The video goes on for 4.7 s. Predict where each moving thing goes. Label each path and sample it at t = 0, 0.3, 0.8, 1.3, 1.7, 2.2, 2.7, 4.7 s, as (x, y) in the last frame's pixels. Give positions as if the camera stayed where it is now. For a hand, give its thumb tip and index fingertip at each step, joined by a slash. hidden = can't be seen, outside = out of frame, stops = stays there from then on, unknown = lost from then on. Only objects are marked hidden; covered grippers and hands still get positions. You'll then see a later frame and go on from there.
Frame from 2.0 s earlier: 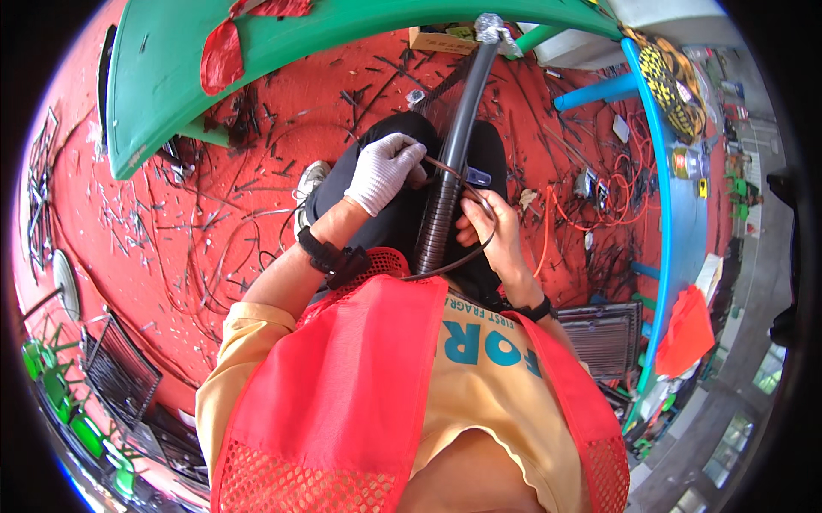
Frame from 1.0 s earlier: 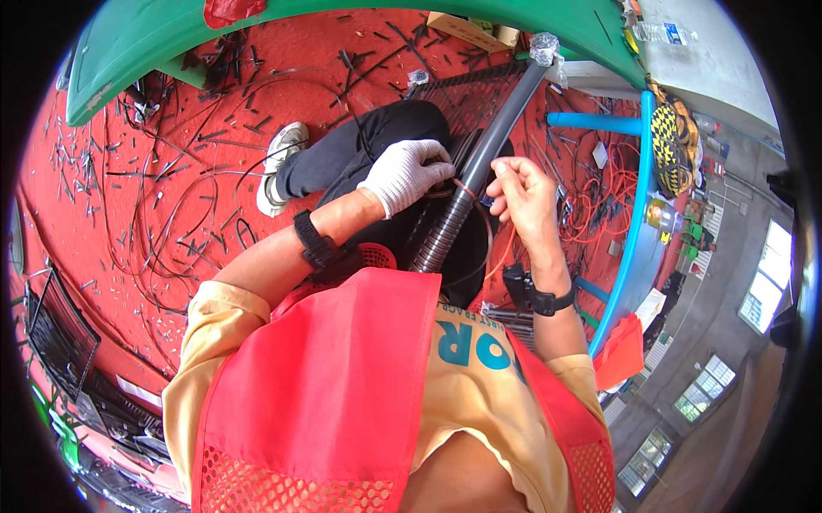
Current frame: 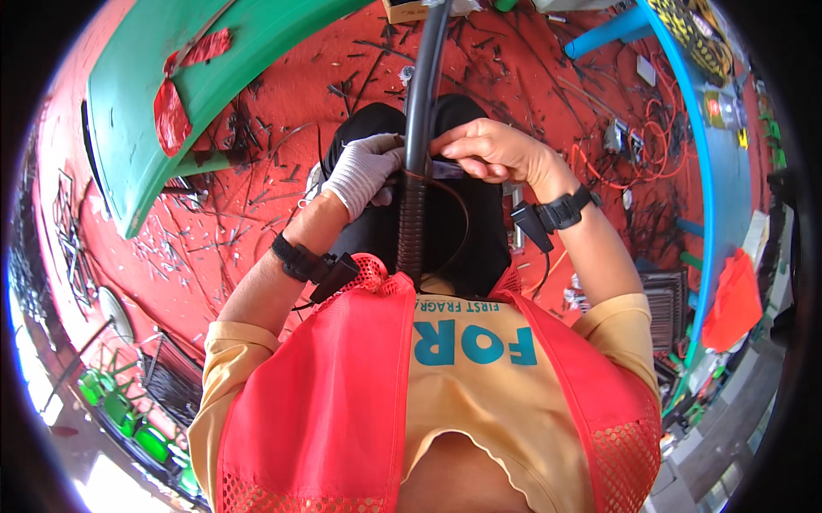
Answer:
dark woven rattan chair panel with metal frame: (417, 141) (402, 140) (401, 139) (402, 136) (398, 139) (406, 138) (408, 134) (411, 147)
long dark brown rattan strip: (460, 203) (449, 206) (441, 206) (434, 207) (435, 207) (526, 198) (473, 182) (462, 188)
left hand: (406, 149)/(411, 146) (390, 146)/(390, 151) (381, 147)/(395, 167) (398, 158)/(405, 168) (398, 154)/(405, 163) (405, 155)/(396, 165) (403, 154)/(397, 160) (402, 158)/(406, 157)
right hand: (449, 151)/(431, 157) (436, 154)/(414, 155) (434, 153)/(408, 159) (441, 164)/(417, 161) (417, 150)/(426, 164) (648, 260)/(644, 257) (583, 203)/(590, 185) (485, 201)/(493, 192)

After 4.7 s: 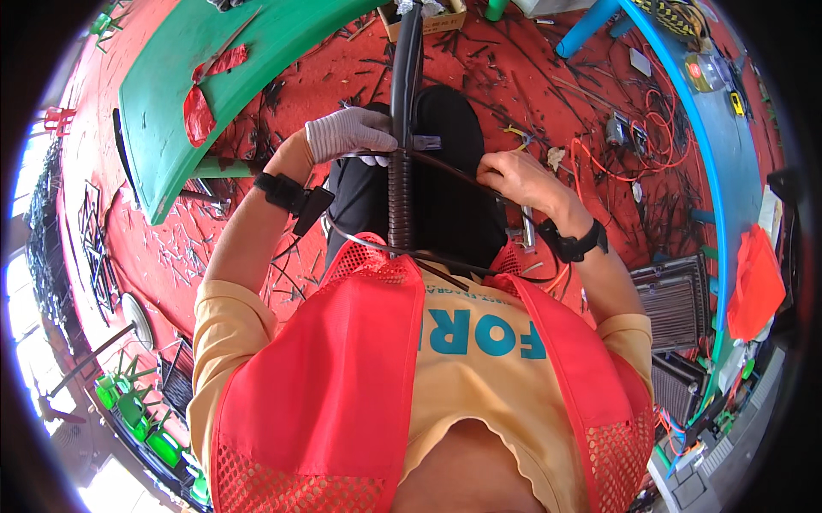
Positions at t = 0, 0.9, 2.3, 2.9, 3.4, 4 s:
long dark brown rattan strip: (456, 172) (543, 197) (513, 178) (449, 175) (434, 179) (439, 181)
left hand: (395, 143)/(401, 145) (396, 144)/(404, 144) (394, 146)/(403, 146) (394, 145)/(403, 143) (397, 147)/(409, 138) (395, 168)/(399, 151)
right hand: (478, 182)/(486, 174) (751, 315)/(750, 319) (590, 210)/(595, 210) (552, 162)/(555, 145) (443, 161)/(451, 152) (454, 157)/(466, 150)

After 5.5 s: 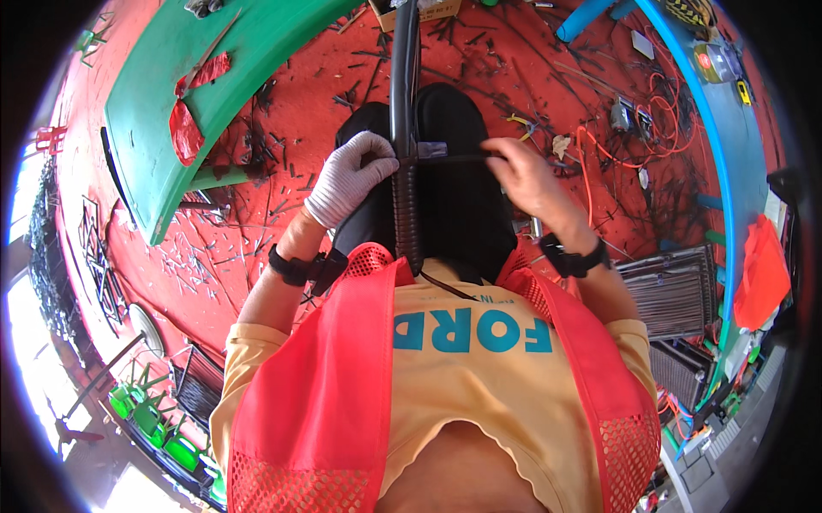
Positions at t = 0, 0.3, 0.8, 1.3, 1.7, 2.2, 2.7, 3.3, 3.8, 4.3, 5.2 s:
dark woven rattan chair panel with metal frame: (405, 141) (396, 143) (389, 136) (382, 135) (386, 132) (394, 127) (337, 138) (374, 116) (401, 118) (380, 120) (380, 120)
long dark brown rattan strip: (456, 158) (434, 163) (420, 162) (419, 159) (412, 157) (382, 149) (231, 251) (227, 244) (293, 203) (259, 224) (239, 90)
left hand: (394, 167)/(393, 156) (400, 180)/(400, 158) (388, 170)/(388, 158) (382, 151)/(370, 148) (403, 169)/(371, 136) (374, 164)/(366, 138) (259, 264)/(232, 208) (251, 254)/(260, 205) (306, 221)/(313, 187) (261, 233)/(223, 204) unknown
right hand: (499, 163)/(500, 149) (444, 168)/(464, 160) (425, 161)/(436, 163) (424, 161)/(434, 165) (416, 155)/(423, 165) (378, 147)/(382, 160) (223, 236)/(241, 243) (228, 234)/(236, 246) (302, 193)/(303, 205) (270, 215)/(304, 219) outside

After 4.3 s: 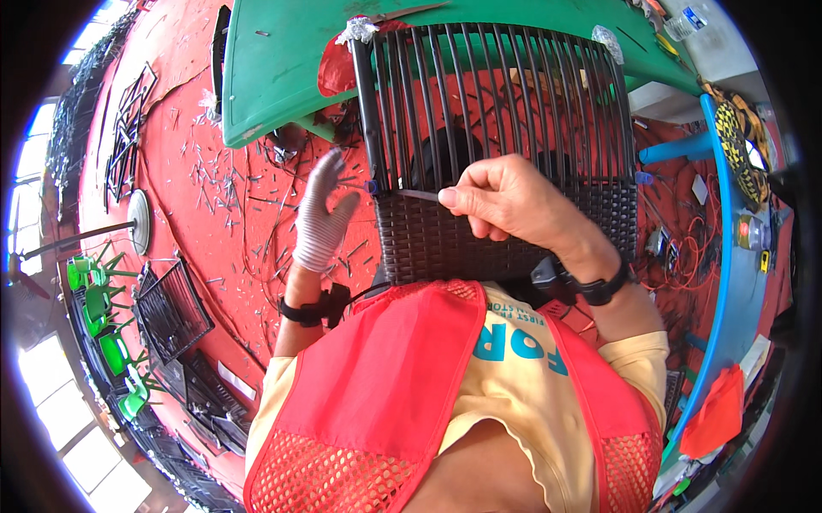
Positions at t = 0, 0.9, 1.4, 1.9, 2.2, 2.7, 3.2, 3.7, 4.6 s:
long dark brown rattan strip: (419, 195) (498, 91) (545, 34) (597, 50) (545, 81) (592, 161) (537, 224) (510, 249) (488, 245)
left hand: (364, 197)/(341, 151) outside outside outside (283, 12)/outside (259, 52)/(266, 60) (526, 227)/(542, 199) (392, 182)/(382, 188) (415, 219)/(419, 210)
right hand: (441, 195)/(459, 214) (717, 137)/(720, 154) (744, 213)/(740, 233) (719, 201)/(711, 219) (674, 197)/(667, 209) (689, 267)/(679, 278) (547, 248)/(542, 253) (579, 288)/(576, 288) (542, 270)/(539, 267)

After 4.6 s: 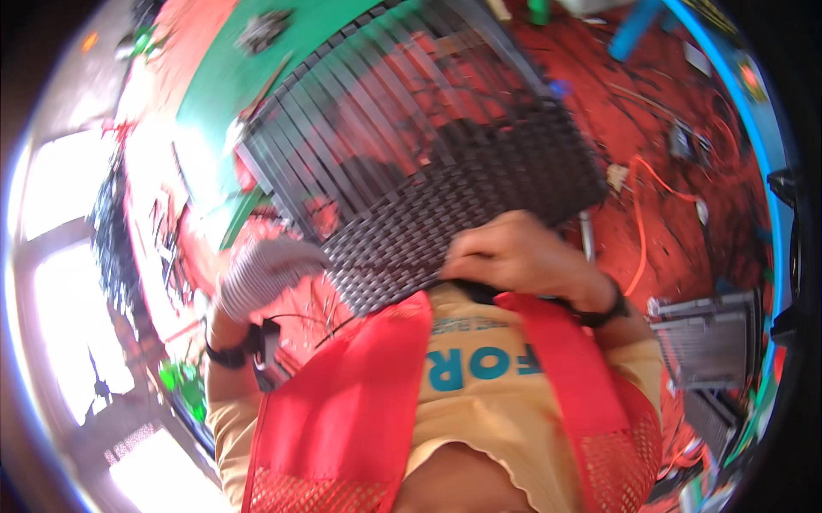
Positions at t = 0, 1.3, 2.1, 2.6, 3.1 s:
long dark brown rattan strip: (385, 268) (182, 261) (202, 233) (202, 231) (230, 195)
left hand: (314, 274)/(321, 262) (209, 257)/(208, 237) (298, 232)/(285, 217) (301, 253)/(298, 241) (260, 181)/(272, 170)
right hand: (452, 271)/(463, 264) (188, 257)/(192, 250) (220, 193)/(218, 196) (226, 218)/(218, 213) (238, 192)/(230, 185)

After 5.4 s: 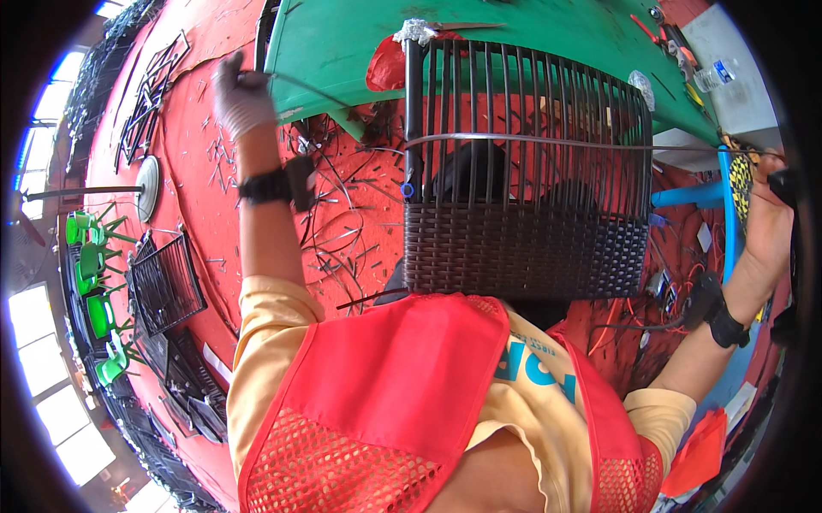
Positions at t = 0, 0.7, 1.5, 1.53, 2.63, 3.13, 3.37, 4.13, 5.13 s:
dark woven rattan chair panel with metal frame: (524, 182) (524, 182) (524, 182) (524, 182) (514, 193) stops
long dark brown rattan strip: (514, 137) (429, 143) (340, 75) (339, 76) (345, 86) (326, 93) stops
metal weaving tool with red ribbon: (389, 54) (389, 54) (389, 54) (389, 54) (478, 110) (396, 96) (382, 95) (351, 114) (357, 135)
left hand: (224, 65)/(231, 57) (388, 186)/(387, 167) (357, 128)/(365, 115) (357, 132)/(366, 119) (387, 212)/(390, 199) (422, 226)/(401, 203) (423, 227)/(402, 204) (421, 228)/(404, 206) (399, 222)/(396, 214)

